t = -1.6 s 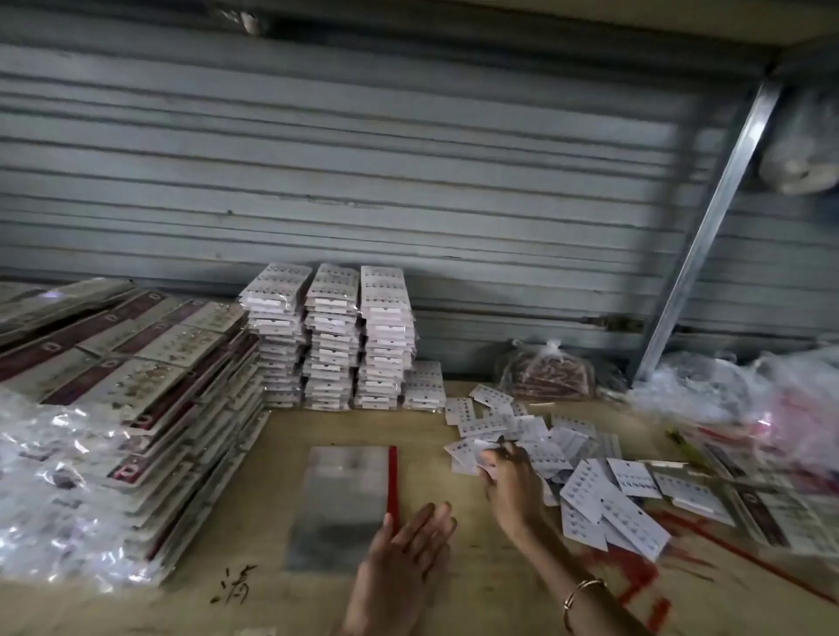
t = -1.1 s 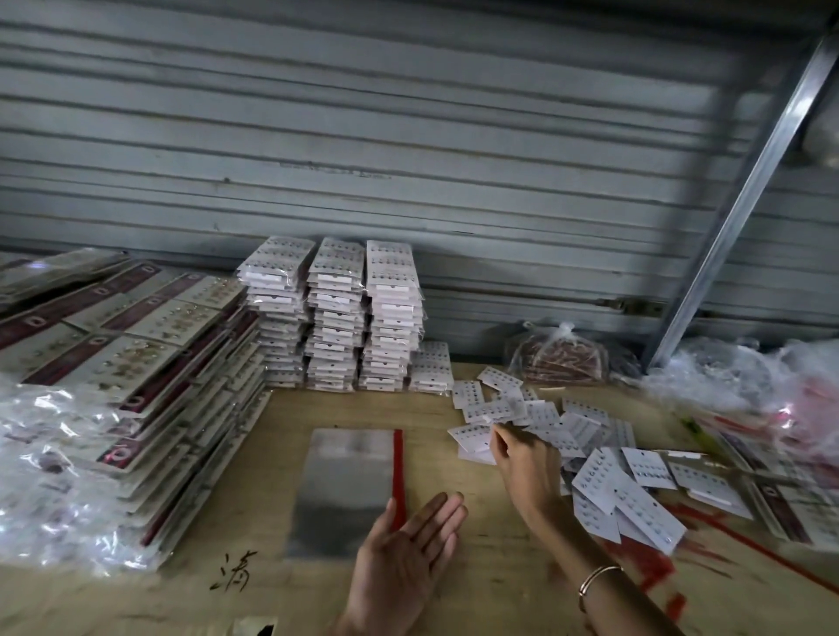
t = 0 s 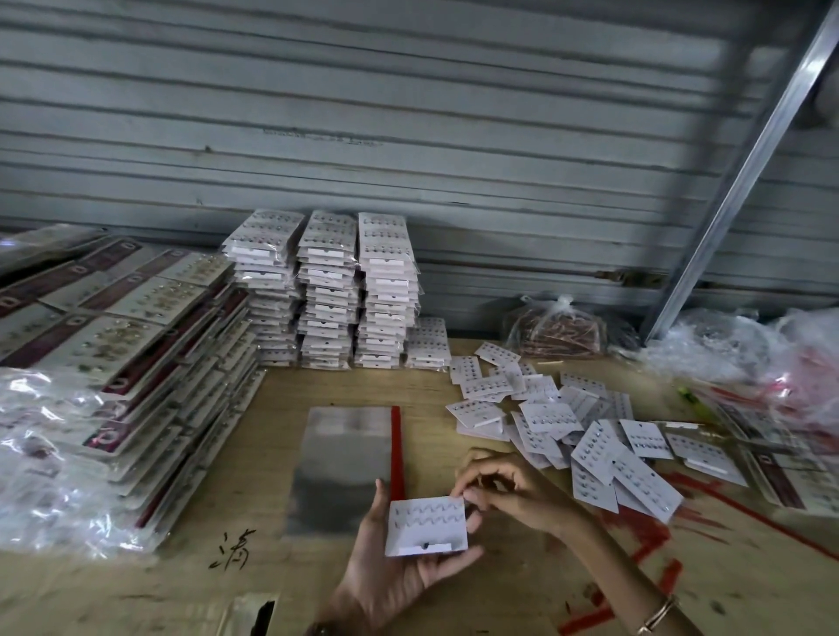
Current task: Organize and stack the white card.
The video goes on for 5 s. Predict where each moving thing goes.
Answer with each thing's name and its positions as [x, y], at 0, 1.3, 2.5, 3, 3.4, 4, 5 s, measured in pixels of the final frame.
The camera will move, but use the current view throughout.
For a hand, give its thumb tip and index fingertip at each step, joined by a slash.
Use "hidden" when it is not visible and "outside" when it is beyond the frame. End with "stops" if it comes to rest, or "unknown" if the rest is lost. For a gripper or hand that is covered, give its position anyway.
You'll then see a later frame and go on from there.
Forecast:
white earring card: [426, 526] [427, 526] [436, 560] [434, 560] hidden hidden hidden
white earring card: [475, 413] [485, 414] [434, 524] [434, 528] [434, 526] [439, 517] [434, 528]
left hand: [389, 473]/[468, 519] [389, 468]/[462, 502] [394, 477]/[469, 521] [406, 470]/[471, 510] [405, 472]/[467, 509] [391, 472]/[467, 510] [391, 473]/[463, 509]
right hand: [460, 490]/[452, 494] [495, 411]/[495, 397] [465, 506]/[462, 496] [464, 514]/[460, 506] [423, 564]/[418, 479] [427, 548]/[422, 477] [422, 560]/[415, 486]

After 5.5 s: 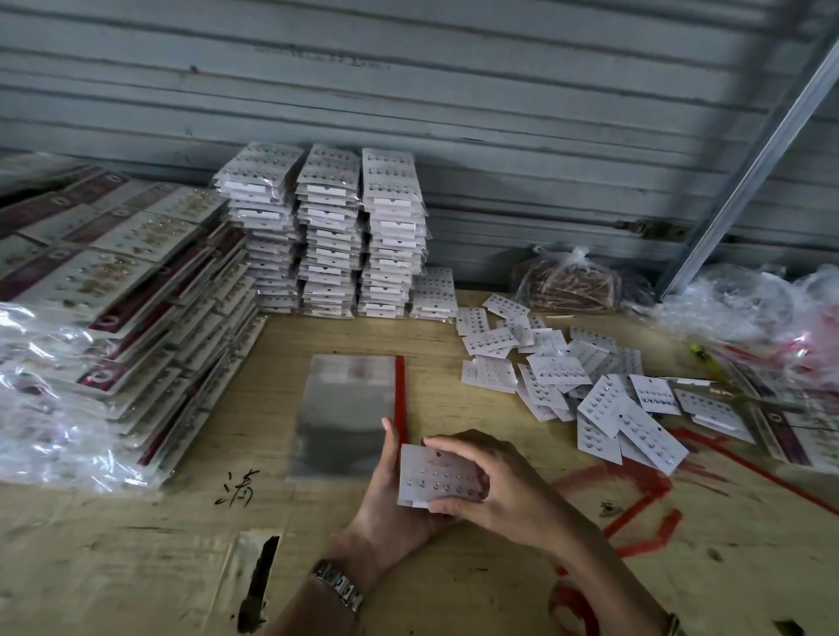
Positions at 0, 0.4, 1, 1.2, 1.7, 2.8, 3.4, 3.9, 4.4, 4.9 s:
white earring card: [439, 475] [437, 476] [434, 480] [432, 477] [431, 472] [422, 462] [421, 463] [431, 475] hidden hidden
white earring card: [496, 374] [496, 374] [496, 374] [496, 374] [496, 372] [472, 430] [475, 429] [448, 430] [435, 470] [431, 469]
left hand: [394, 420]/[467, 454] [393, 419]/[465, 456] [421, 426]/[471, 457] [420, 423]/[468, 449] [410, 416]/[462, 441] [387, 413]/[455, 437] [386, 413]/[455, 437] [396, 416]/[461, 439] [386, 420]/[461, 447] [403, 422]/[457, 442]
right hand: [427, 504]/[423, 432] [424, 505]/[420, 436] [428, 509]/[422, 438] [433, 469]/[425, 427] [493, 381]/[485, 390] [497, 443]/[488, 423] [512, 439]/[448, 397] [446, 461]/[443, 381] [426, 497]/[417, 408] [422, 492]/[414, 409]

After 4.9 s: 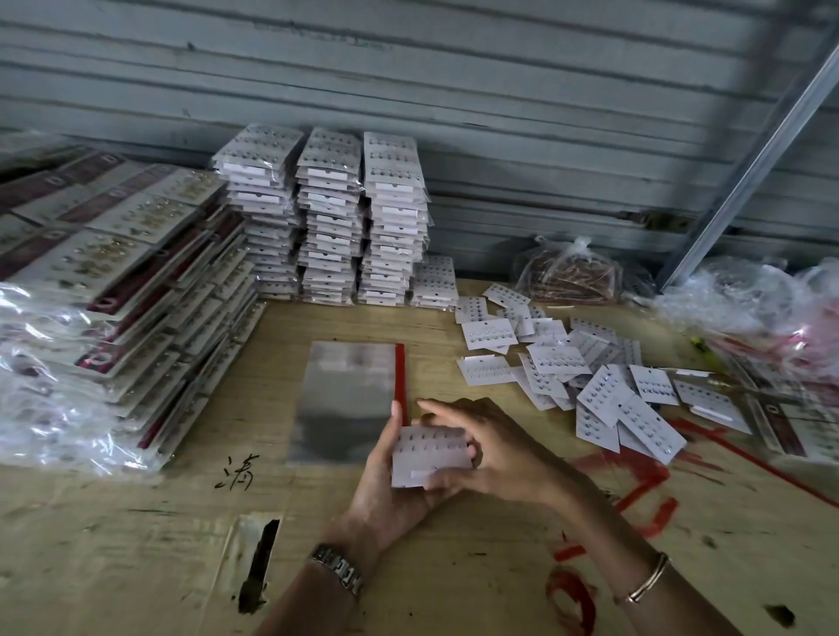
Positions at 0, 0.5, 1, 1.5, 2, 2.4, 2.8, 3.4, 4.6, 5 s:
white earring card: [486, 370] [475, 365] [475, 358] [431, 403] [420, 439] [422, 441] [430, 455] [431, 464] [458, 474] [458, 476]
left hand: [404, 408]/[457, 429] [402, 399]/[451, 416] [396, 401]/[449, 422] [385, 403]/[438, 409] [373, 403]/[436, 401] [396, 403]/[444, 406] [398, 408]/[459, 429] [420, 412]/[459, 430] [439, 490]/[433, 453] [445, 494]/[433, 454]
right hand: [423, 478]/[415, 396] [467, 388]/[465, 371] [488, 368]/[484, 360] [476, 415]/[474, 422] [458, 450]/[459, 457] [460, 442]/[471, 464] [415, 510]/[411, 394] [412, 496]/[413, 378] [449, 493]/[443, 434] [454, 490]/[451, 458]

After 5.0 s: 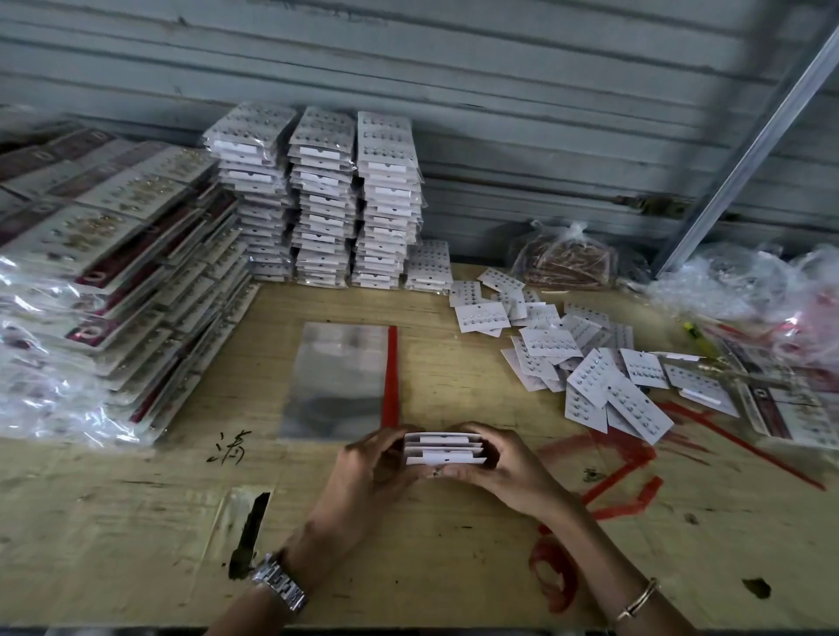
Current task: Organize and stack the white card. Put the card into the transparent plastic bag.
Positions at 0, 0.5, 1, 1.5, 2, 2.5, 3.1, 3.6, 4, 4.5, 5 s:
white earring card: [444, 451] [451, 436] [448, 429] [441, 429] [442, 427] [427, 409] [409, 394] [415, 378] [421, 383] [417, 393] [425, 396]
clear plastic bag with red strip: [341, 382] [341, 382] [343, 380] [343, 382] [343, 380] [341, 380] [365, 356] [377, 359] [395, 342] [417, 369] [421, 374]
left hand: [432, 468]/[421, 431] [369, 423]/[362, 398] [377, 417]/[362, 413] [367, 411]/[361, 413] [368, 407]/[360, 407] [370, 402]/[360, 414] [354, 379]/[352, 376] [381, 383]/[376, 381] [379, 380]/[385, 367] [376, 378]/[385, 375] [388, 407]/[389, 383]
right hand: [441, 466]/[439, 435] [453, 442]/[452, 416] [450, 435]/[448, 411] [442, 433]/[439, 413] [442, 434]/[440, 411] [427, 414]/[428, 401] [405, 390]/[410, 388] [410, 375]/[415, 374] [414, 380]/[417, 380] [411, 391]/[411, 391] [420, 393]/[422, 393]

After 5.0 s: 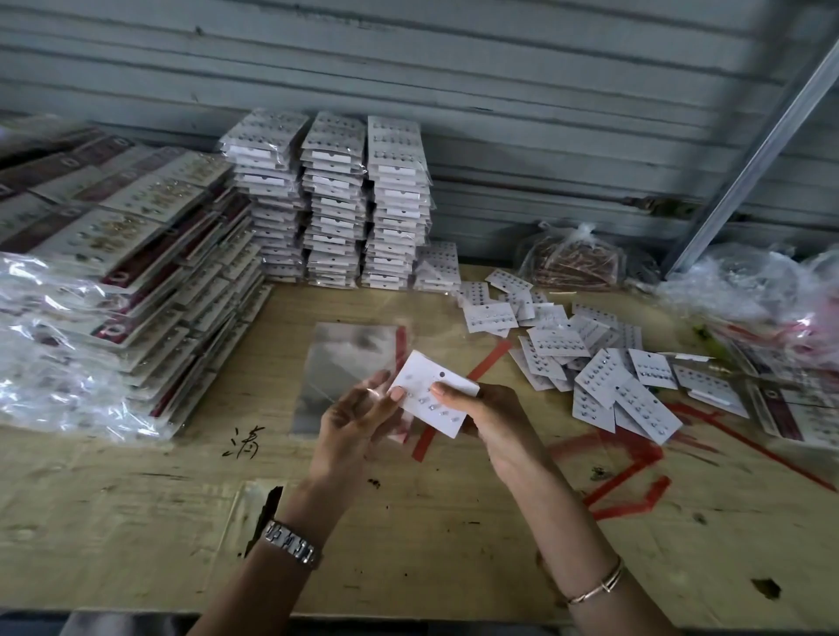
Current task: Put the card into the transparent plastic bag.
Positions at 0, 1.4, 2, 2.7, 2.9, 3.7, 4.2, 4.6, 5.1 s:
white earring card: [434, 393] [429, 389] [424, 405] [407, 408] [408, 413] [401, 437] [406, 434] [405, 439] [407, 445]
clear plastic bag with red strip: [430, 372] [442, 393] [444, 387] [444, 390] [450, 399] [462, 424] [467, 425] [468, 431] [465, 441]
left hand: [398, 404]/[399, 381] [440, 421]/[438, 406] [406, 393]/[413, 407] [403, 396]/[418, 398] [406, 393]/[425, 395] [417, 410]/[433, 412] [422, 404]/[435, 414] [422, 409]/[438, 418] [434, 420]/[442, 434]
right hand: [429, 390]/[430, 391] [431, 387]/[431, 388] [423, 400]/[422, 398] [431, 408]/[434, 373] [429, 414]/[429, 369] [424, 458]/[423, 387] [421, 471]/[418, 387] [416, 469]/[421, 388] [426, 467]/[422, 397]

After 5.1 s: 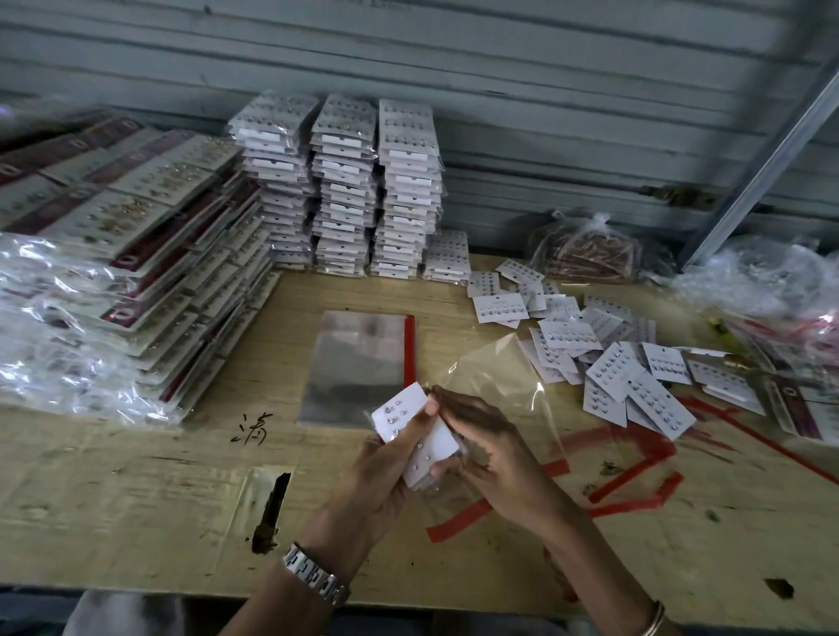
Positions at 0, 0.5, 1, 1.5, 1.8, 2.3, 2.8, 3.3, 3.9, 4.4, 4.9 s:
white earring card: [416, 435] [366, 405] [330, 402] [309, 400] stops
clear plastic bag with red strip: [475, 433] [418, 378] [380, 369] [359, 361] [357, 362] [360, 362] [360, 364] [360, 363] [355, 361] stops
white earring card: [569, 336] [569, 336] [566, 336] [530, 355] [470, 421] [469, 431] stops
white earring card: hidden hidden hidden hidden [556, 364] [551, 359] [576, 363] [496, 349] [457, 373] [463, 372] [473, 415]
left hand: [443, 411]/[451, 425] [383, 374]/[397, 371] [338, 368]/[363, 368] [308, 372]/[340, 367] [309, 373]/[344, 368] [307, 375]/[336, 374] [307, 375]/[332, 374] [305, 376]/[332, 373] [303, 375]/[335, 369] [303, 373]/[334, 368] [304, 374]/[325, 364]
right hand: [434, 457]/[431, 388] [491, 397]/[484, 390] [553, 371]/[553, 362] [558, 367]/[559, 354] [500, 412]/[497, 411] [547, 387]/[545, 371] [576, 381]/[573, 366] [503, 369]/[503, 370] [480, 380]/[465, 345] [472, 394]/[460, 350] [474, 441]/[465, 380]

